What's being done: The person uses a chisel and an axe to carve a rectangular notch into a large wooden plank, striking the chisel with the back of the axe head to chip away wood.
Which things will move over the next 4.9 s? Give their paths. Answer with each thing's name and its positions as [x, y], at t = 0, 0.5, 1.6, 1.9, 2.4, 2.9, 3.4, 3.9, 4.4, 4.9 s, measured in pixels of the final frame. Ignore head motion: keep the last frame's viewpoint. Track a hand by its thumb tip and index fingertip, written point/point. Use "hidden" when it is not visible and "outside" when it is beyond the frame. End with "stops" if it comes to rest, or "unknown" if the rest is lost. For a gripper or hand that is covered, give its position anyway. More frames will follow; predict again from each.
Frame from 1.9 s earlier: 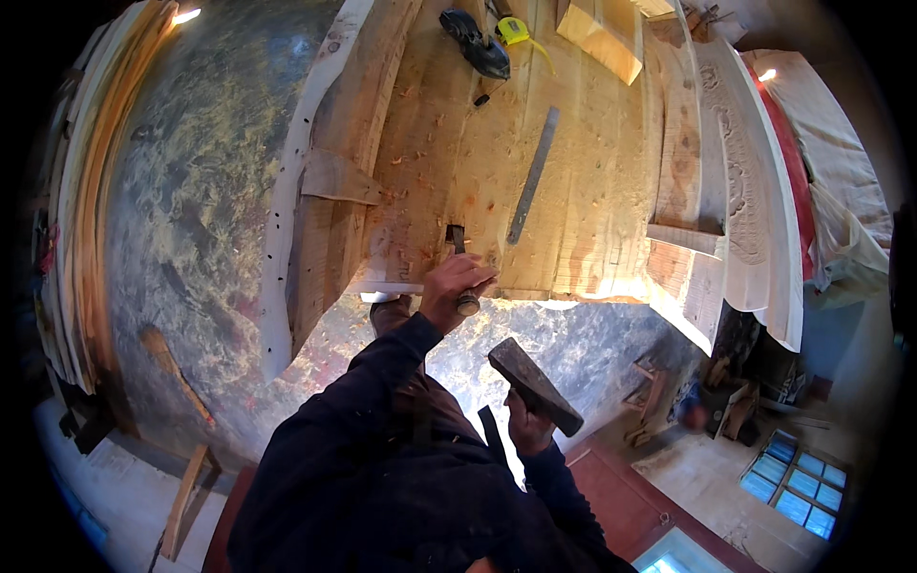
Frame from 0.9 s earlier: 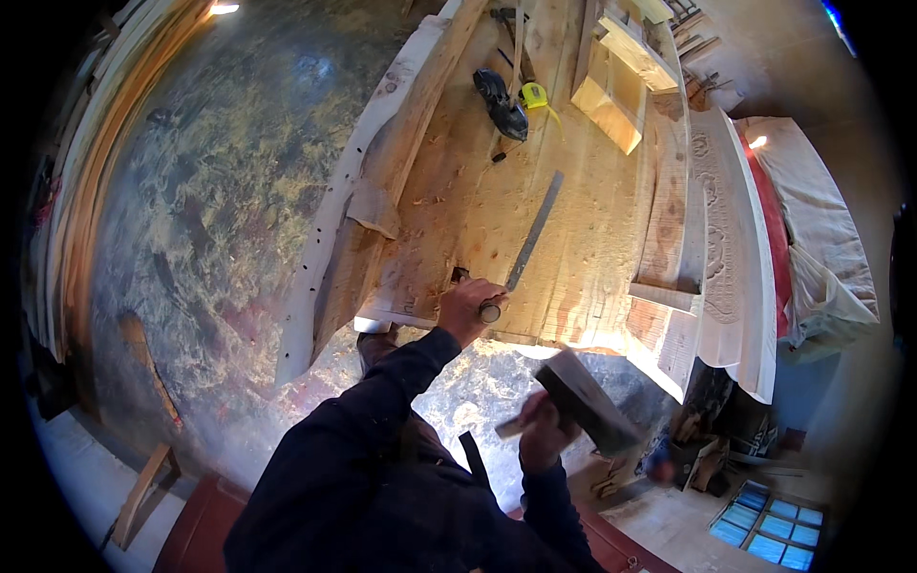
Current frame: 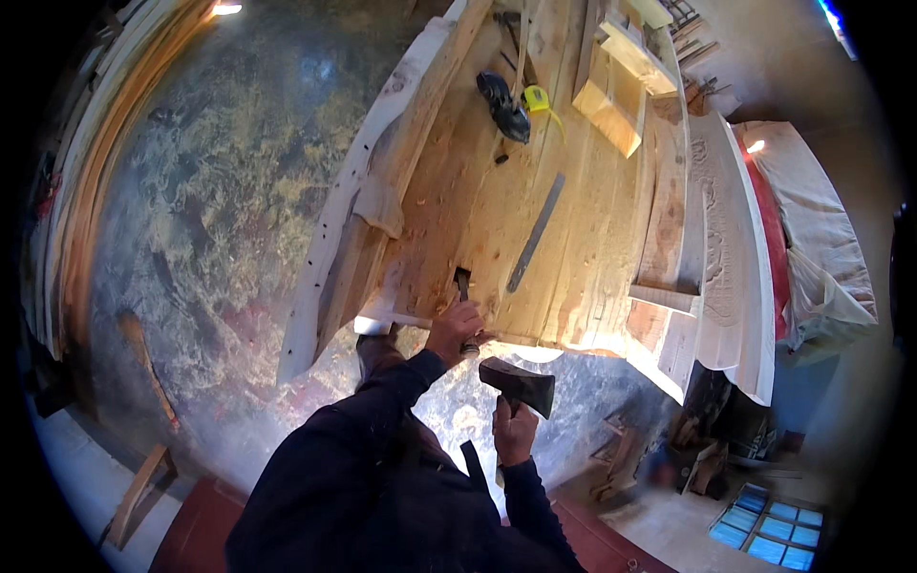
wood-handled chisel: [466, 309] [483, 295] [470, 309] [490, 293] [495, 297] [483, 312] [471, 250] [467, 244] [448, 242] [460, 257]
short-handled axe: [513, 398] [656, 419] [528, 390] [633, 396] [573, 354] [540, 383] [501, 512] [480, 434] [485, 445] [479, 442]
left hand: [491, 324]/[476, 320] [509, 289]/[487, 295] [500, 313]/[481, 319] [514, 281]/[491, 290] [513, 280]/[491, 286] [511, 299]/[490, 299] [506, 221]/[482, 232] [488, 229]/[474, 239] [471, 227]/[462, 239] [484, 242]/[476, 256]
right hand: [499, 395]/[500, 400] [650, 421]/[620, 403] [518, 391]/[512, 403] [615, 396]/[596, 389] [546, 362]/[544, 359] [521, 392]/[520, 399] [515, 437]/[507, 452] [476, 441]/[470, 457] [478, 453]/[475, 469] [473, 454]/[471, 459]

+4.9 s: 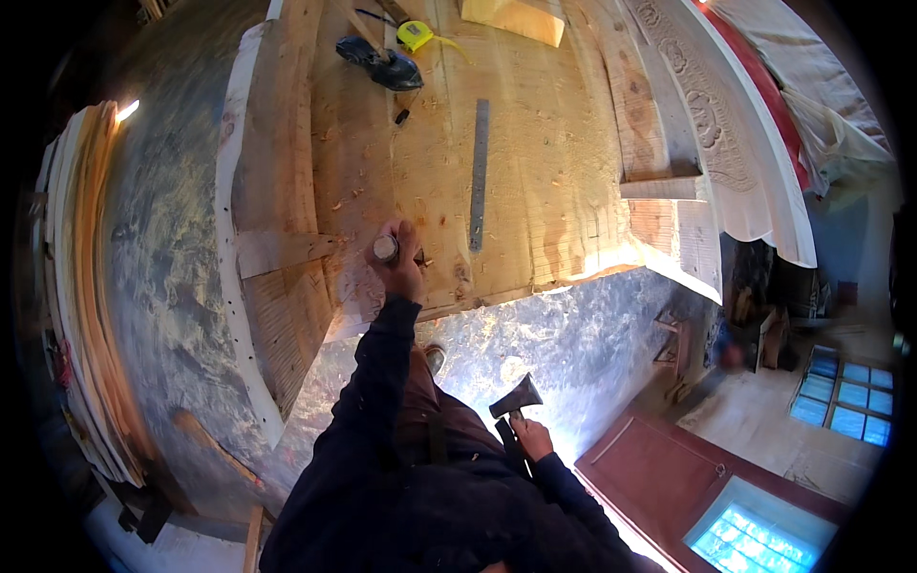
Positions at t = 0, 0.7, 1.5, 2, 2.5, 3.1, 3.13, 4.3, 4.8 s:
wood-handled chisel: [391, 251] [398, 271] [406, 257] [411, 250] [392, 260] [367, 274] [366, 274] [409, 275] [426, 268]
short-handled axe: [516, 408] [507, 319] [448, 299] [487, 279] [474, 291] [535, 391] [532, 392] [506, 339] [484, 305]
left hand: [410, 223]/[409, 242] [423, 251]/[428, 256] [426, 245]/[420, 246] [437, 243]/[436, 242] [431, 250]/[433, 237] [368, 253]/[379, 263] [374, 252]/[385, 262] [436, 262]/[435, 266] [441, 257]/[440, 243]
right hand: [512, 424]/[514, 428] [502, 343]/[513, 349] [451, 319]/[478, 303] [474, 306]/[486, 286] [469, 309]/[476, 286] [526, 400]/[525, 414] [525, 401]/[524, 416] [494, 362]/[501, 350] [471, 332]/[474, 313]

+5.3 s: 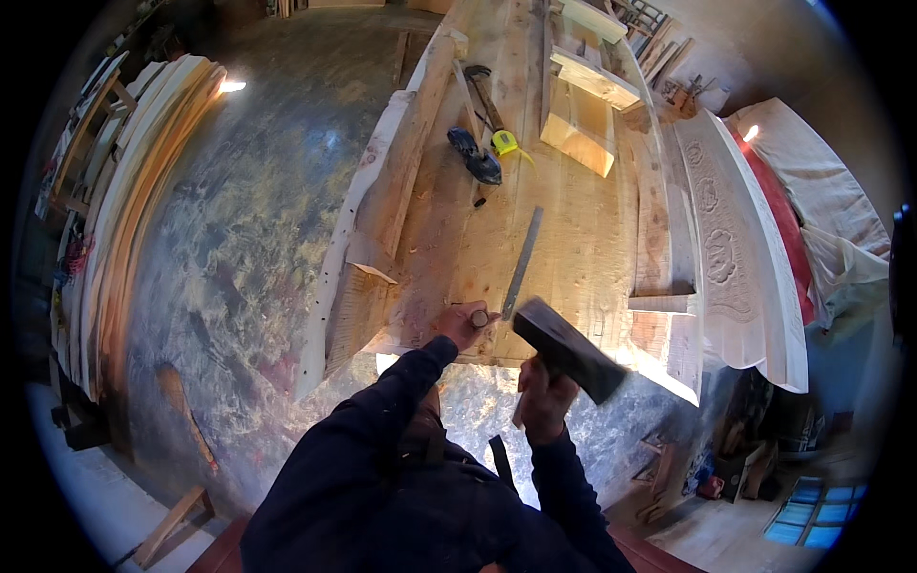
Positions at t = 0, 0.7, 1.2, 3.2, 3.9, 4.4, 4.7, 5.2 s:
wood-handled chisel: [477, 318] [460, 343] [479, 443] [450, 522] [495, 490] [522, 466] [498, 442] [469, 375]
short-handled axe: [559, 361] [506, 494] [510, 494] [472, 506] [497, 439] [508, 410] [506, 444] [499, 470]
left hand: [488, 318]/[480, 319] [482, 340]/[466, 341] [484, 469]/[492, 461] [455, 387]/[462, 369] [495, 497]/[516, 490] [516, 480]/[537, 462] [500, 445]/[502, 433] [499, 392]/[482, 384]
right hand: [519, 359]/[518, 355] [493, 507]/[496, 503] [488, 504]/[487, 508] [451, 509]/[444, 511] [473, 475]/[468, 470] [489, 434]/[488, 424] [485, 458]/[485, 464] [479, 478]/[482, 486]

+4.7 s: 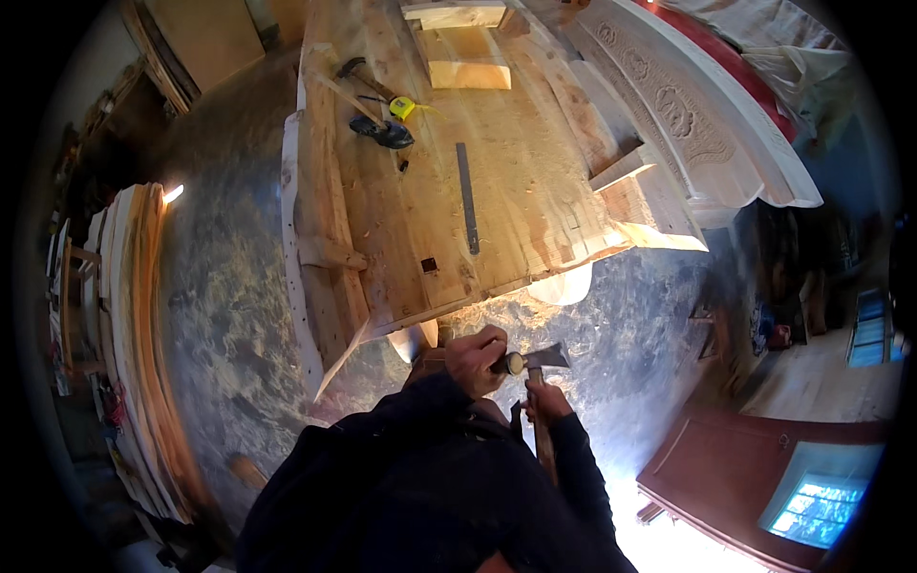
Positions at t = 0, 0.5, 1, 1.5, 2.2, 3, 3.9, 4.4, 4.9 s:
wood-handled chisel: [504, 362] [454, 313] [445, 276] [444, 268] [439, 277] [441, 286] [438, 267] stops
short-handled axe: [537, 370] [541, 397] [522, 400] [527, 377] [519, 364] [518, 368] [502, 304] [490, 296] [488, 298]
left hand: [509, 365]/[503, 352] [488, 317]/[467, 315] [484, 272]/[462, 281] [483, 260]/[464, 271] [466, 272]/[454, 278] [469, 288]/[456, 292] [472, 260]/[462, 265] stops
right hand: [523, 391]/[527, 397] [525, 412]/[531, 419] [506, 416]/[515, 422] [509, 392]/[518, 401] [500, 378]/[508, 387] [498, 374]/[503, 371] [488, 320]/[492, 310] [492, 318]/[494, 317] [483, 315]/[486, 305]

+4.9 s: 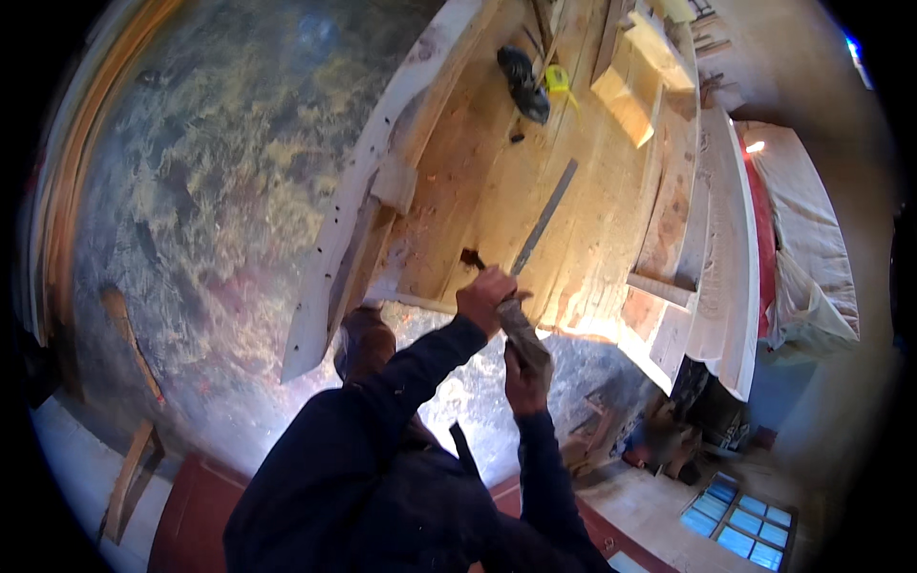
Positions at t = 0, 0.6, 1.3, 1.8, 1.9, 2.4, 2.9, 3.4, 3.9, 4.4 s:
wood-handled chisel: [489, 281] [487, 284] [489, 289] [499, 286] [493, 295] [470, 293] [475, 297] [481, 293] [481, 280] [488, 286]
short-handled axe: [523, 345] [564, 364] [514, 409] [490, 404] [489, 404] [483, 402] [480, 403] [488, 400] [504, 352] [549, 378]
left hand: [529, 294]/[510, 292] [520, 291]/[501, 292] [514, 293]/[501, 295] [530, 299]/[513, 300] [524, 298]/[505, 299] [489, 316]/[481, 303] [496, 320]/[486, 311] [503, 311]/[493, 305] [507, 294]/[494, 295] [514, 283]/[497, 285]
right hand: [509, 359]/[515, 349] [537, 362]/[530, 366] [498, 416]/[497, 424] [480, 416]/[476, 431] [477, 414]/[473, 428] [472, 416]/[471, 426] [470, 408]/[469, 421] [475, 405]/[476, 419] [493, 362]/[502, 359] [516, 362]/[517, 360]

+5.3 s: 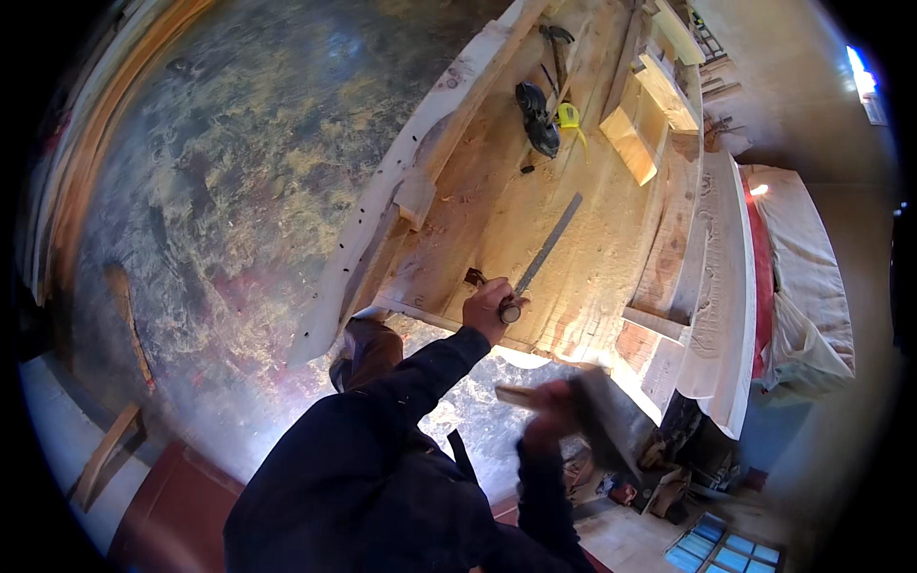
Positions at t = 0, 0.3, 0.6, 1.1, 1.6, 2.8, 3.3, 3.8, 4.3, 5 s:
wood-handled chisel: [499, 301] [493, 305] [493, 301] [480, 253] [487, 245] [490, 308] [482, 310] [490, 305] [466, 337] [481, 259]
short-handled axe: [587, 413] [540, 379] [514, 413] [503, 427] [485, 420] [503, 422] [514, 377] [519, 385] [484, 438] [431, 435]
left hand: [523, 303]/[505, 300] [518, 311]/[500, 306] [523, 301]/[503, 305] [532, 205]/[511, 222] [515, 212]/[503, 218] [528, 315]/[500, 314] [520, 323]/[496, 318] [523, 321]/[506, 313] [482, 384]/[477, 379] [501, 240]/[485, 247]
right hand: [531, 384]/[526, 389] [521, 378]/[517, 383] [505, 413]/[496, 426] [497, 424]/[487, 437] [477, 422]/[470, 436] [492, 425]/[485, 435] [500, 378]/[502, 373] [499, 387]/[500, 385] [473, 434]/[468, 448] [425, 443]/[424, 451]

